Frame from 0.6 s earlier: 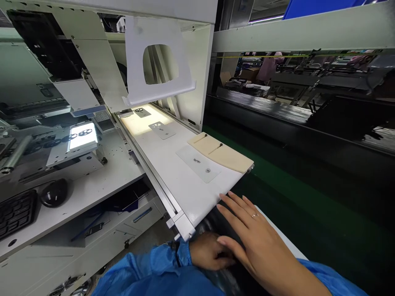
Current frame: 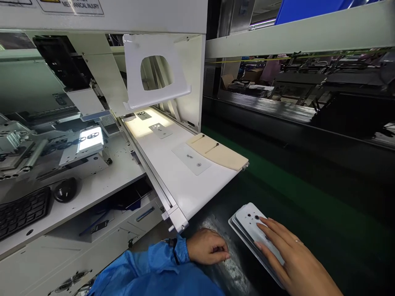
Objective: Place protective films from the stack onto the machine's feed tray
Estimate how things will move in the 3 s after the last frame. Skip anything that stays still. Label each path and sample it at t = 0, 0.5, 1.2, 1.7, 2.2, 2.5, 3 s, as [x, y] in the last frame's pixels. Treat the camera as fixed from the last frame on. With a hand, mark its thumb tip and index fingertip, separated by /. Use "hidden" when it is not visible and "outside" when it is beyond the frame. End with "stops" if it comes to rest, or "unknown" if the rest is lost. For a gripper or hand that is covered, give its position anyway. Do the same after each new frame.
right hand: [260, 244]/[256, 223] [274, 245]/[268, 228] [270, 245]/[267, 228] [261, 248]/[264, 232] [269, 247]/[262, 232] [263, 247]/[263, 231] [262, 245]/[263, 230]

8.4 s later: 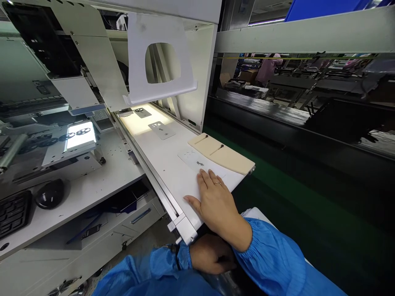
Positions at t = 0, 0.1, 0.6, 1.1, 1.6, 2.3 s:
right hand: [183, 195]/[197, 174] [186, 200]/[200, 178] [268, 244]/[258, 226] [284, 256]/[276, 240] [270, 254]/[268, 235] [271, 254]/[270, 237]

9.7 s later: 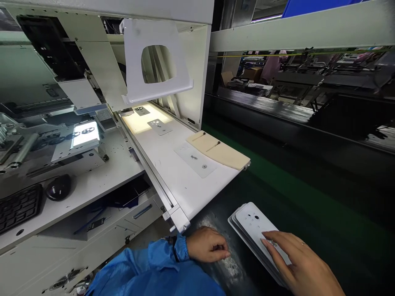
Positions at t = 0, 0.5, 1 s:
right hand: [268, 241]/[261, 237] [274, 249]/[271, 236] [264, 247]/[263, 232]

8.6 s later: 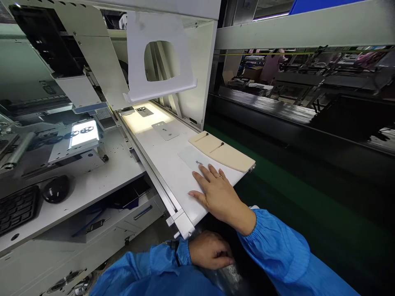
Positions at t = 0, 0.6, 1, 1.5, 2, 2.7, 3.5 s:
right hand: [187, 192]/[193, 172] [189, 197]/[195, 175] [252, 241]/[242, 225] [280, 255]/[275, 239] [279, 260]/[275, 242] [272, 258]/[271, 233] [267, 255]/[268, 231]

